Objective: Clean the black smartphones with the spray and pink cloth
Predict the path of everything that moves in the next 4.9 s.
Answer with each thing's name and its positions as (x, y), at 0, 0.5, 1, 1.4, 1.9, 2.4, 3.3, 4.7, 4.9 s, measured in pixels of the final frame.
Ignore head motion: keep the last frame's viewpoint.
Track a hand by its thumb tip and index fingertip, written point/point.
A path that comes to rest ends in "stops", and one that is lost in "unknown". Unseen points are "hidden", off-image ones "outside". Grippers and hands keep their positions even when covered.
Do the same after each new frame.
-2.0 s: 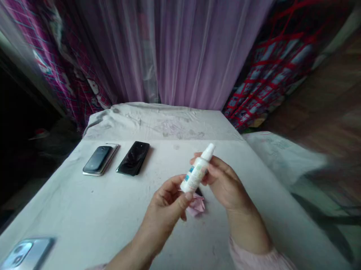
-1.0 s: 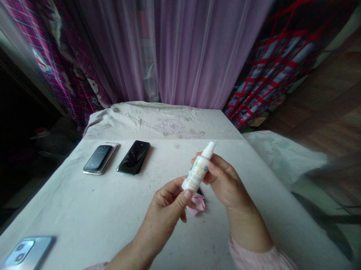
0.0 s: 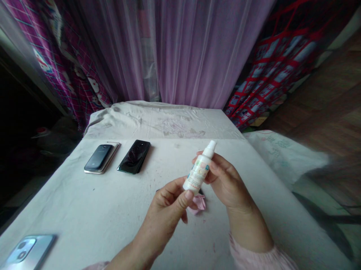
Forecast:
small white spray bottle: (199, 170) (199, 169) (198, 169) (197, 168) (202, 150) (195, 148) stops
pink cloth: (198, 203) (198, 203) (198, 203) (198, 203) (198, 203) (198, 203) (191, 202) hidden (181, 193)
black smartphone with ring on screen: (201, 192) (201, 192) (201, 192) (201, 192) (201, 192) (181, 196) (175, 195) (179, 194) (172, 195)
left hand: (195, 191)/(199, 181) (195, 189)/(199, 183) (191, 187)/(199, 183) (190, 187)/(200, 186) (181, 181)/(178, 170) (177, 208)/(175, 180) (173, 200)/(168, 177) (166, 196)/(166, 178) (169, 197)/(165, 179)
right hand: (209, 161)/(199, 155) (208, 161)/(197, 155) (209, 161)/(198, 155) (207, 161)/(197, 155) (204, 150)/(203, 146) (195, 150)/(196, 145) (182, 192)/(176, 182) (170, 183)/(165, 181) (178, 181)/(173, 179)

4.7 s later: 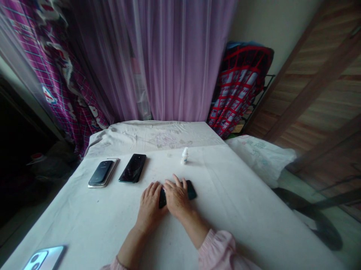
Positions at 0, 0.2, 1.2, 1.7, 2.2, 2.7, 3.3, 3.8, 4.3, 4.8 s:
pink cloth: hidden (173, 186) (184, 189) (190, 191) (192, 188) (190, 183) (190, 187) (180, 189) (179, 186) hidden
right hand: (166, 187)/(162, 187) (173, 185)/(169, 185) (184, 184)/(180, 181) (191, 195)/(188, 186) (194, 192)/(191, 184) (190, 185)/(188, 179) (189, 201)/(188, 187) (176, 210)/(173, 193) (172, 204)/(170, 188) (178, 194)/(179, 182)

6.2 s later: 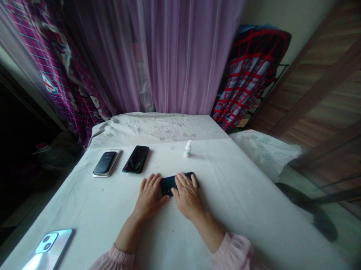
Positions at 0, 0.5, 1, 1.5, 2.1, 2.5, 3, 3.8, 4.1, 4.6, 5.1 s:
pink cloth: hidden hidden (190, 177) (191, 177) (199, 190) (202, 189) (196, 171) (196, 181) (198, 183) (184, 181) (189, 179)
black smartphone with ring on screen: (173, 184) (176, 185) (176, 185) (176, 185) (177, 183) (176, 185) (187, 179) (188, 189) (188, 190) (183, 190) (188, 188)
left hand: (165, 195)/(162, 178) (165, 195)/(163, 178) (168, 195)/(165, 178) (168, 195)/(166, 178) (169, 194)/(164, 179) (174, 201)/(162, 188) (195, 209)/(199, 198) (189, 201)/(180, 182) (180, 205)/(172, 187) (177, 202)/(174, 182) (178, 202)/(174, 183)
right hand: (173, 187)/(173, 177) (189, 183)/(187, 173) (194, 184)/(187, 173) (195, 185)/(187, 174) (203, 198)/(195, 184) (206, 183)/(200, 176) (197, 164)/(192, 161) (197, 186)/(192, 178) (201, 182)/(196, 175) (185, 183)/(180, 180) (193, 182)/(186, 179)

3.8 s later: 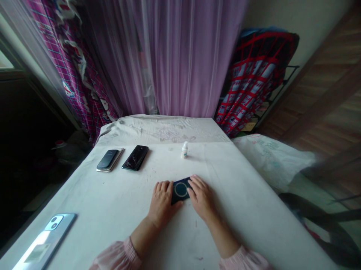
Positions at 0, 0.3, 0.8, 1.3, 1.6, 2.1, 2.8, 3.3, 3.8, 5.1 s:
pink cloth: (190, 182) (193, 184) (179, 181) (184, 180) (197, 177) (179, 185) (177, 190) (173, 182) (190, 181) (203, 180)
left hand: (182, 201)/(175, 182) (174, 204)/(167, 186) (171, 201)/(169, 182) (172, 201)/(169, 183) (171, 201)/(169, 183) (171, 201)/(170, 182) (171, 200)/(165, 178) (171, 201)/(167, 180) (171, 201)/(170, 182) (170, 199)/(170, 181)
right hand: (191, 187)/(187, 179) (196, 183)/(192, 176) (179, 183)/(175, 180) (188, 182)/(181, 179) (201, 181)/(195, 176) (184, 189)/(177, 184) (179, 195)/(171, 192) (176, 184)/(171, 180) (194, 182)/(189, 180) (207, 183)/(201, 178)

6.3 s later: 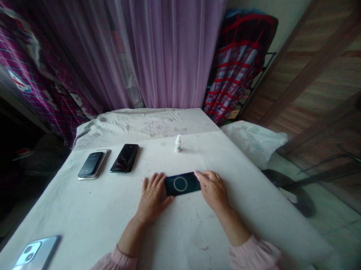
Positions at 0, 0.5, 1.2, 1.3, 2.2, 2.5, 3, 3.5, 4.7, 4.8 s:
pink cloth: (197, 175) (187, 176) (195, 174) (196, 173) (185, 177) (195, 174) (193, 175) (183, 178) (186, 167) (189, 166)
black smartphone with ring on screen: (184, 183) (184, 183) (184, 184) (184, 184) (181, 185) (184, 184) (183, 184) (180, 185) (177, 172) (177, 172)
left hand: (170, 195)/(167, 177) (171, 195)/(167, 177) (174, 197)/(168, 178) (175, 197)/(168, 178) (175, 197)/(168, 178) (175, 198)/(169, 178) (175, 198)/(169, 178) (173, 197)/(167, 178) (168, 180)/(166, 166) (168, 180)/(166, 166)
right hand: (200, 178)/(195, 171) (189, 178)/(185, 173) (196, 175)/(191, 172) (198, 173)/(194, 171) (187, 178)/(183, 173) (199, 174)/(193, 171) (195, 176)/(190, 173) (187, 180)/(181, 175) (189, 168)/(185, 165) (193, 168)/(188, 164)

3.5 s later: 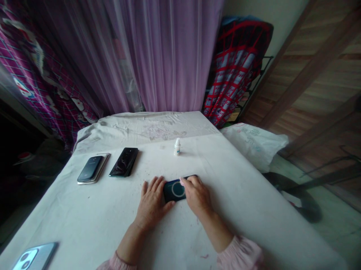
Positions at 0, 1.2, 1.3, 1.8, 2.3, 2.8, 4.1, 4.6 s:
pink cloth: (183, 182) (186, 171) (189, 170) (185, 170) (180, 177) (173, 182) (161, 186) (162, 186)
black smartphone with ring on screen: (180, 189) (176, 176) stops
left hand: (173, 201)/(167, 182) (168, 185)/(166, 170) (168, 184)/(165, 170) (168, 186)/(165, 170) (164, 186)/(160, 169) (160, 188)/(158, 172) (156, 190)/(158, 171) (157, 190)/(159, 172)
right hand: (187, 184)/(180, 179) (189, 172)/(184, 169) (192, 172)/(188, 168) (187, 171)/(183, 168) (182, 180)/(177, 175) (176, 183)/(169, 181) (163, 187)/(158, 186) (165, 186)/(161, 185)

